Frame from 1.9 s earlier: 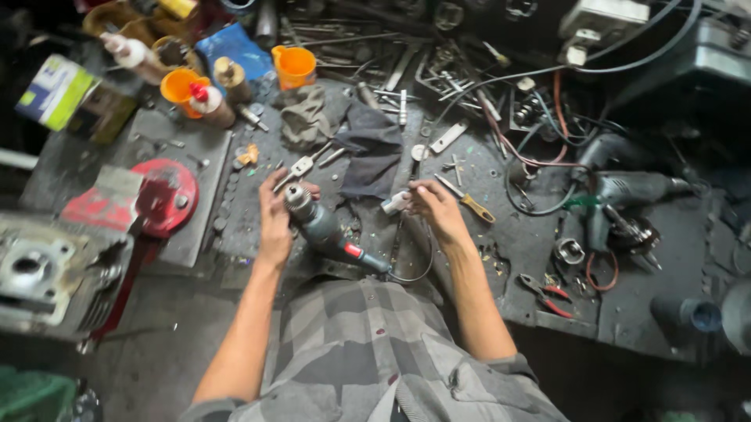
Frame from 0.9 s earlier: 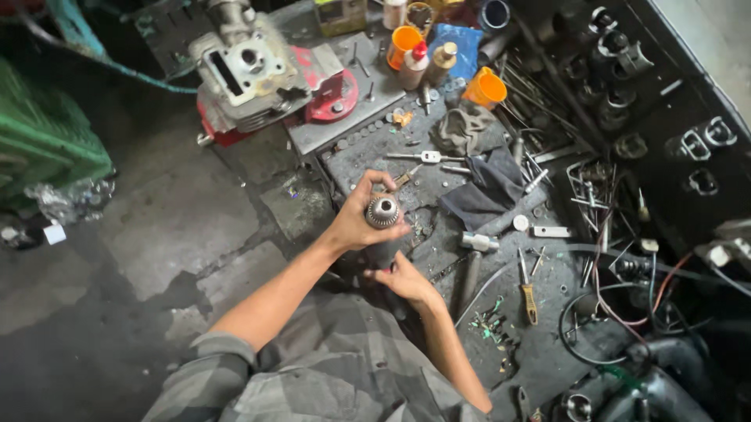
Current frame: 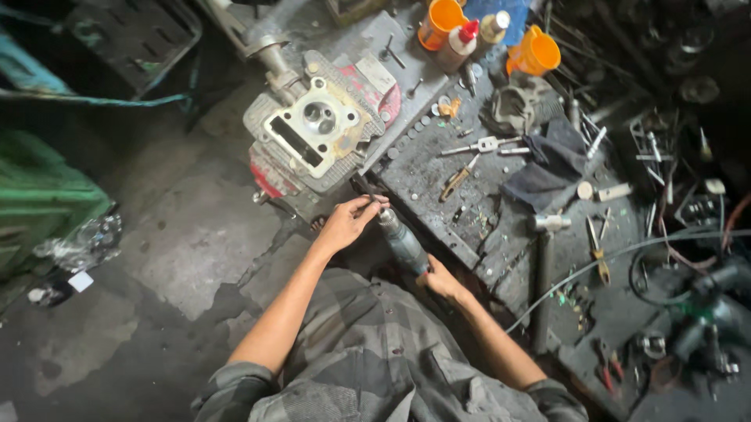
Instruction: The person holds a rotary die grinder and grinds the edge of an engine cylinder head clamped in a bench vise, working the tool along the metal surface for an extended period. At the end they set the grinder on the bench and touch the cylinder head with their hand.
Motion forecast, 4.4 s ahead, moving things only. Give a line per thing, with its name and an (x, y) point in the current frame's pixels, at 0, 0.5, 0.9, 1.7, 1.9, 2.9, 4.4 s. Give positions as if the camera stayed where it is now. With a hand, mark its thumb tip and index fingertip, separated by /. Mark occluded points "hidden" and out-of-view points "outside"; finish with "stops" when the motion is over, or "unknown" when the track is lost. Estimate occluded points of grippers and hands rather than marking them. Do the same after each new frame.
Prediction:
grey-blue corded drill-style grinder: (406, 246) (388, 236) (394, 230) (403, 231) (404, 232) (405, 233) (398, 227)
left hand: (380, 202)/(388, 197) (360, 199)/(364, 190) (395, 200)/(389, 196) (404, 190)/(398, 194) (408, 191)/(402, 196) (361, 155)/(375, 158) (369, 181)/(364, 168)
right hand: (413, 278)/(409, 251) (396, 267)/(391, 245) (397, 260)/(391, 240) (405, 262)/(397, 239) (406, 263)/(398, 240) (412, 262)/(397, 237) (406, 263)/(395, 230)

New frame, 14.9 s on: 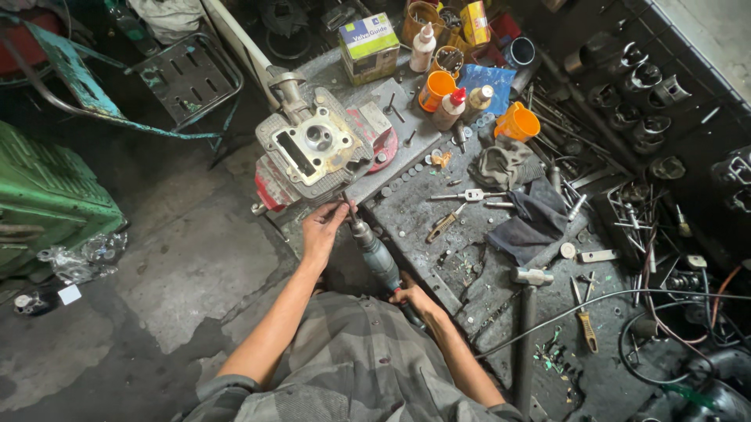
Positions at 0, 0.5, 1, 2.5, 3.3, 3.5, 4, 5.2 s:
left hand: (346, 203)/(349, 196) (348, 204)/(350, 198) (381, 256)/(376, 235) (376, 248)/(369, 236) (371, 251)/(364, 238) stops
right hand: (383, 296)/(379, 263) (386, 296)/(382, 267) (388, 297)/(384, 268) (380, 300)/(377, 271) (377, 301)/(372, 275) stops

